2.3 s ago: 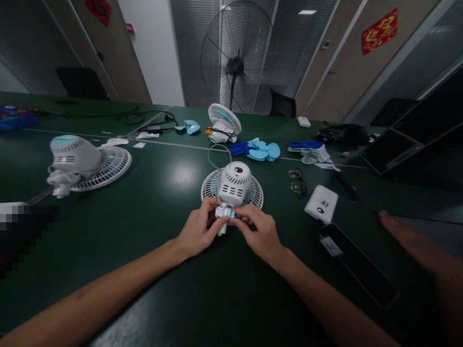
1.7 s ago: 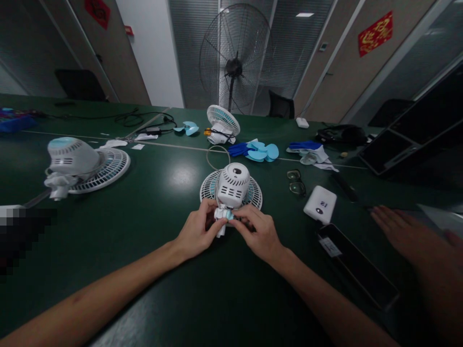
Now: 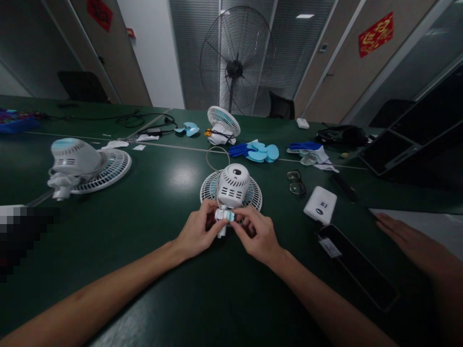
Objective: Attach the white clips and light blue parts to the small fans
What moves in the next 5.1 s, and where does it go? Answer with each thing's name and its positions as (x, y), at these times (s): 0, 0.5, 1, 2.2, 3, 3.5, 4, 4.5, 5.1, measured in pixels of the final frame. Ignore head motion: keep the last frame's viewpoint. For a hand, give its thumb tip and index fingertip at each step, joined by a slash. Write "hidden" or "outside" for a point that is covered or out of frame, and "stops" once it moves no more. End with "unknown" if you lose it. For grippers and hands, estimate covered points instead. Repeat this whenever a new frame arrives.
left hand: (225, 221)/(221, 210) (225, 220)/(221, 210) (226, 225)/(232, 213) stops
right hand: (233, 224)/(232, 215) (233, 222)/(232, 212) (232, 217)/(235, 228) (232, 226)/(231, 217) (231, 225)/(229, 218) (232, 222)/(231, 217) (231, 223)/(232, 225) (232, 225)/(231, 215) (231, 226)/(230, 217)

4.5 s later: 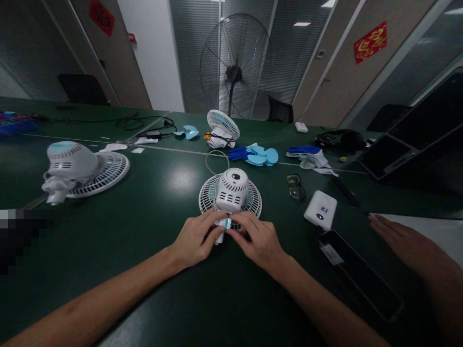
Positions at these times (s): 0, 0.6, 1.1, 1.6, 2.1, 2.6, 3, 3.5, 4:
right hand: (231, 232)/(230, 221) (230, 233)/(229, 223) (230, 222)/(230, 224) (230, 220)/(232, 236) (230, 222)/(232, 234) (232, 231)/(228, 224) (230, 228)/(230, 227) (231, 219)/(230, 233) (232, 223)/(231, 233)

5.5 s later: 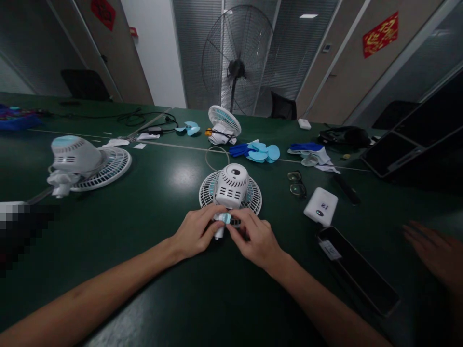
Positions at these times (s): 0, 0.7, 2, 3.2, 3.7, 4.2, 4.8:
white plastic clip bracket: (220, 226) (219, 226) (220, 230) (219, 234) stops
left hand: (221, 223)/(227, 213) (221, 224)/(226, 214) (221, 227)/(229, 218) (220, 230)/(226, 221) stops
right hand: (230, 228)/(228, 216) (230, 228)/(224, 222) (230, 223)/(231, 228) (229, 230)/(227, 223) (231, 229)/(231, 231) (229, 231)/(228, 224) (233, 233)/(226, 227)

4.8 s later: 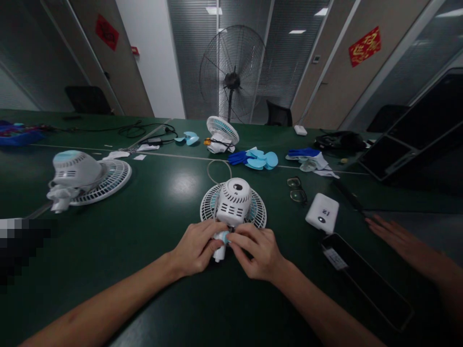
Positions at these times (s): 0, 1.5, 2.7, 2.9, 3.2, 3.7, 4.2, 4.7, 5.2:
right hand: (235, 245)/(228, 238) (233, 245)/(230, 235) (233, 242)/(227, 234) (231, 242)/(231, 237) (233, 243)/(231, 238) (240, 238)/(226, 235) (234, 247)/(228, 239) (231, 245)/(231, 241) (244, 240)/(230, 237)

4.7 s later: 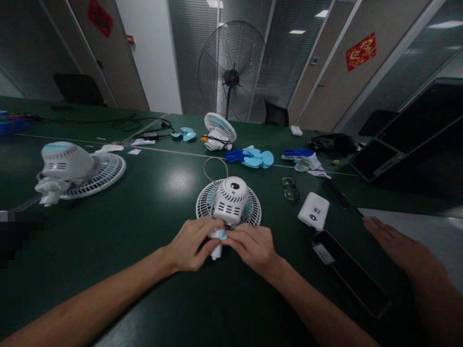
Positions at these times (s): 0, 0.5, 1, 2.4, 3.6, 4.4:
right hand: (226, 240)/(226, 237) (239, 236)/(225, 232) (228, 240)/(222, 236) (227, 236)/(227, 236) (230, 235)/(228, 238) (231, 235)/(222, 230)

